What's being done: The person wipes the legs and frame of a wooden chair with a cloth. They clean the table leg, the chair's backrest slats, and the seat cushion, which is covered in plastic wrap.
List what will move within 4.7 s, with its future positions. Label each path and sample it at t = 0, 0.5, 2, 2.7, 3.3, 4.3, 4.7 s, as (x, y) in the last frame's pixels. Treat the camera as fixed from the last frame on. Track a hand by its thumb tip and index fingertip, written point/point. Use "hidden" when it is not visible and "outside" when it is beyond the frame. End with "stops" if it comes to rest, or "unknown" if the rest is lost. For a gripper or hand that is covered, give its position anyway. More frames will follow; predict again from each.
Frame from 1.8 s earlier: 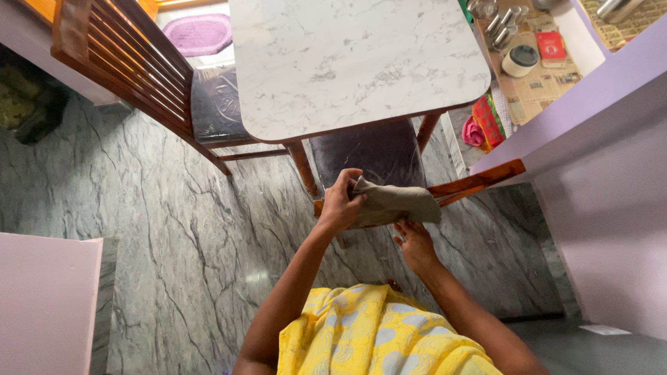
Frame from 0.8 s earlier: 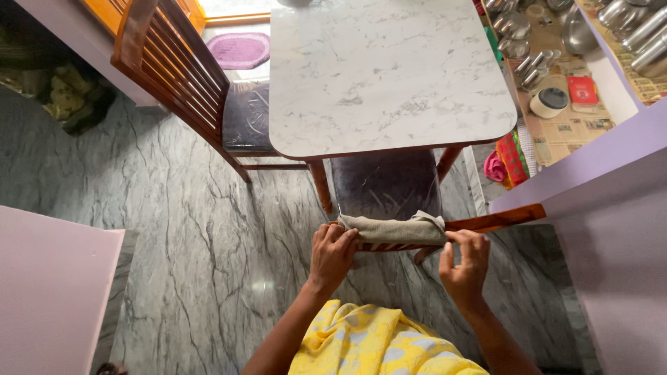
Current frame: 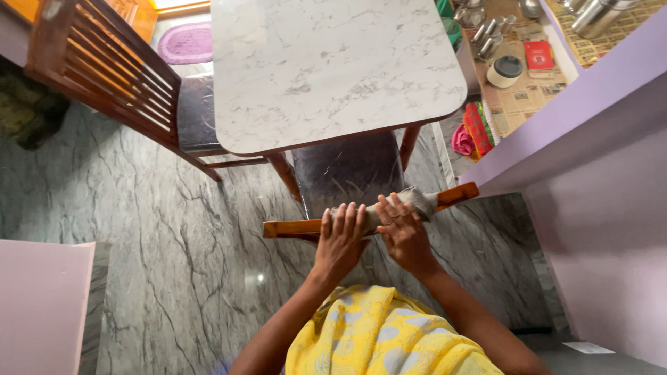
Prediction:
grey-green cloth: (381, 213) (441, 191) (386, 211) (420, 203) (304, 214) (396, 211) (430, 196)
left hand: (369, 240)/(361, 206) (438, 202)/(429, 176) (381, 225)/(376, 197) (411, 212)/(400, 199) (299, 226)/(293, 205) (383, 220)/(379, 202) (414, 211)/(411, 195)
right hand: (381, 227)/(378, 205) (450, 170)/(451, 165) (391, 195)/(401, 181) (424, 180)/(427, 177) (307, 202)/(318, 194) (405, 198)/(415, 200) (444, 189)/(444, 186)

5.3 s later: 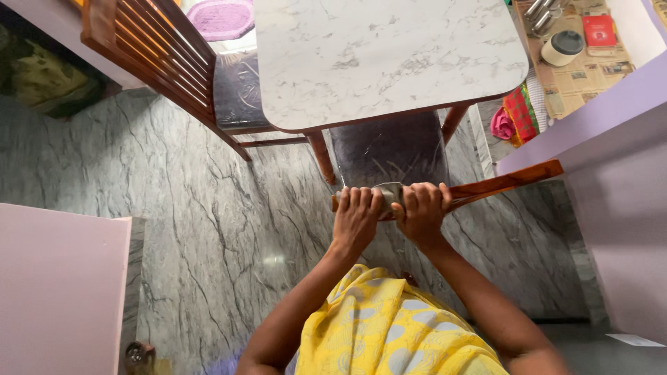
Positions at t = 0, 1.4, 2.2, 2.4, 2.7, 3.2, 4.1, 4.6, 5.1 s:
grey-green cloth: (389, 197) (533, 182) (371, 199) (351, 197) (373, 205) (500, 196) (408, 210) (363, 209) (478, 195)
left hand: (371, 211)/(373, 190) (518, 188)/(516, 174) (359, 209)/(360, 187) (349, 209)/(342, 188) (369, 214)/(362, 192) (487, 204)/(484, 191) (398, 225)/(401, 199) (361, 231)/(353, 204) (462, 217)/(467, 187)
right hand: (395, 201)/(406, 187) (542, 189)/(550, 165) (381, 206)/(379, 187) (359, 211)/(357, 188) (393, 217)/(387, 196) (510, 205)/(512, 183) (413, 219)/(424, 196) (371, 228)/(371, 203) (495, 200)/(501, 181)

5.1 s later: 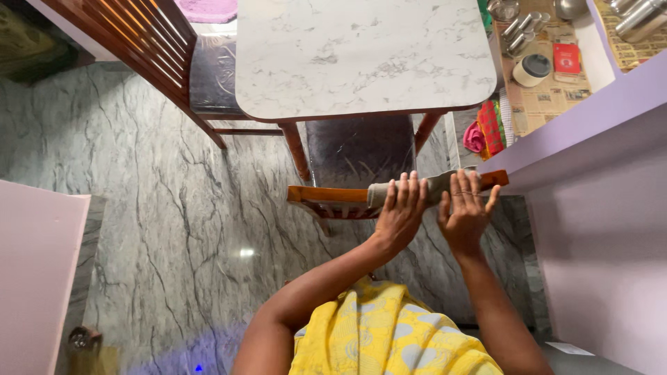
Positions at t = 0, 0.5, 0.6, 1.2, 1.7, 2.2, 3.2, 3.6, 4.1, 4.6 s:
grey-green cloth: (431, 187) (440, 189) (419, 190) (303, 192) (371, 205) (460, 186) (320, 192) (294, 192) (427, 194) (436, 188)
left hand: (415, 209)/(422, 179) (433, 215)/(438, 178) (420, 222)/(414, 182) (301, 191)/(297, 175) (364, 200)/(358, 181) (456, 185)/(444, 162) (316, 198)/(304, 173) (293, 199)/(286, 180) (424, 193)/(404, 191) (436, 187)/(413, 168)
right hand: (445, 194)/(454, 176) (448, 158)/(447, 158) (426, 164)/(426, 163) (299, 179)/(311, 167) (377, 187)/(387, 184) (471, 162)/(474, 157) (333, 173)/(342, 180) (298, 183)/(314, 186) (440, 173)/(446, 172) (448, 166)/(449, 162)

